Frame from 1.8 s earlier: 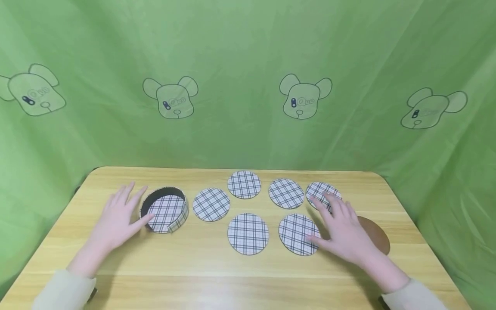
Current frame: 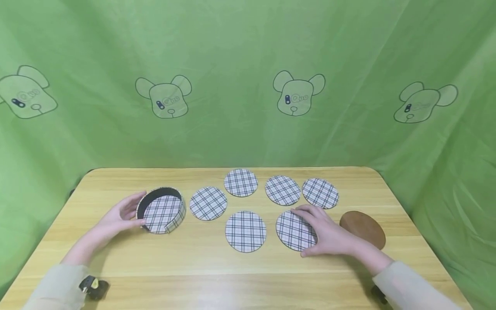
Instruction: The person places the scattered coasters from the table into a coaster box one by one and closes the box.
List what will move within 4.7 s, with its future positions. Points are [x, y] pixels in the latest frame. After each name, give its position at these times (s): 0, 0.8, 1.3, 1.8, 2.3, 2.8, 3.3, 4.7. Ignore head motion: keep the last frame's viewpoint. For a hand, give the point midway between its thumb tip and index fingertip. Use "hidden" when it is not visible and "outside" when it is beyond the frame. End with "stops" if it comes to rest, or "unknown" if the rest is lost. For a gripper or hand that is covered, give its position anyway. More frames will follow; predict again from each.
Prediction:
round plaid coaster: [296, 231] [296, 230] [294, 227] [284, 213] [267, 206] [245, 198] [224, 198] [169, 200]
right hand: [307, 230] [307, 228] [305, 224] [296, 213] [280, 205] [259, 197] [238, 196] [185, 198]

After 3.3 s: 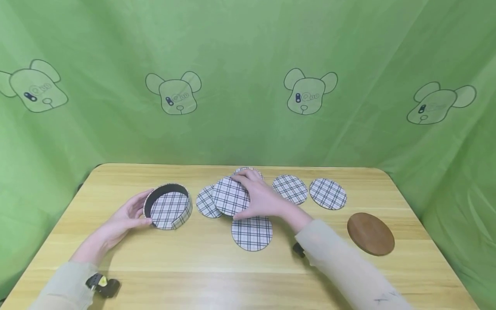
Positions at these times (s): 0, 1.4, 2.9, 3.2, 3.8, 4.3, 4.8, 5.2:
round plaid coaster: [231, 196] [176, 197] [164, 205] [165, 206] [167, 209] stops
right hand: [245, 195] [192, 195] [179, 202] [179, 202] [180, 200] [192, 194] [210, 193] [226, 196]

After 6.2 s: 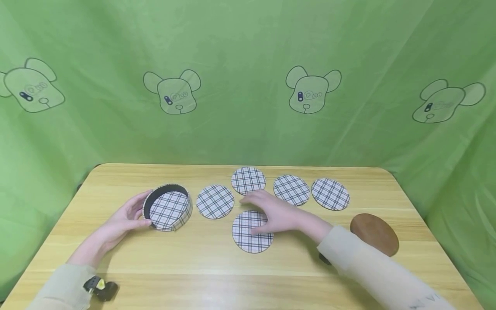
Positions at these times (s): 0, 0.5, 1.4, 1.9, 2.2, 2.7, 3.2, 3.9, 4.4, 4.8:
round plaid coaster: [253, 232] [253, 232] [254, 230] [252, 229] [246, 225] [232, 215] [215, 207] [191, 200] [175, 201] [168, 202]
right hand: [258, 215] [263, 225] [263, 229] [262, 228] [257, 223] [245, 212] [229, 205] [207, 198] [192, 198] [185, 199]

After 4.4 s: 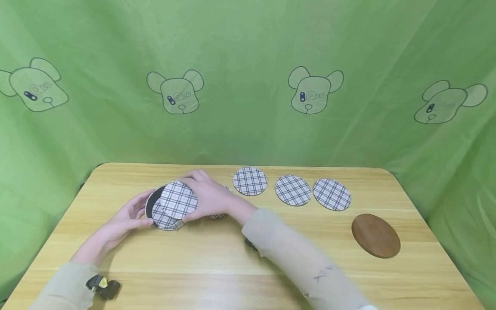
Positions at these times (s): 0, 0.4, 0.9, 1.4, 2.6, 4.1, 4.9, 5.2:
round plaid coaster: [178, 200] [170, 201] [167, 204] [167, 205] [170, 208] stops
right hand: [194, 197] [187, 199] [183, 201] [182, 201] [183, 200] [213, 197] [223, 200] [226, 201]

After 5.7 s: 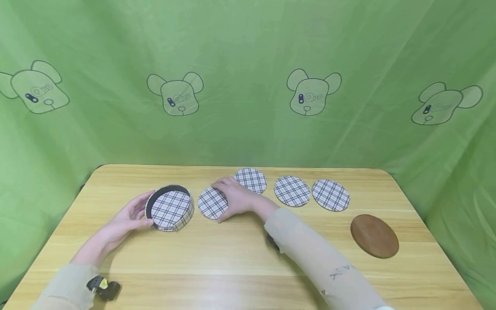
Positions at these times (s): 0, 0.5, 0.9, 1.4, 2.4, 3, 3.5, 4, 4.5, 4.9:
round plaid coaster: [215, 202] [215, 202] [216, 202] [215, 202] [208, 191] [201, 190] [189, 193] [176, 198] [169, 202] [165, 205]
right hand: [227, 201] [227, 201] [226, 201] [226, 201] [220, 191] [215, 189] [203, 192] [191, 197] [184, 199] [180, 203]

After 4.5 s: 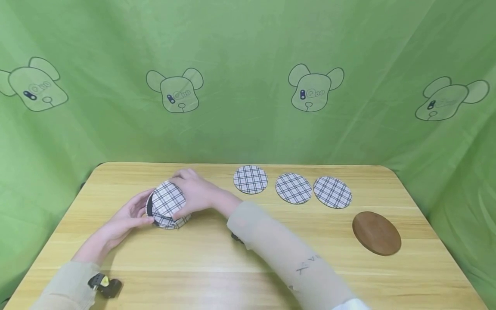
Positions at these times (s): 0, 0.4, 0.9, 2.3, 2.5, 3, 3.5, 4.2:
right hand: [185, 197] [181, 201] [181, 201] [196, 193] [203, 188] [230, 180] [248, 176] [258, 176]

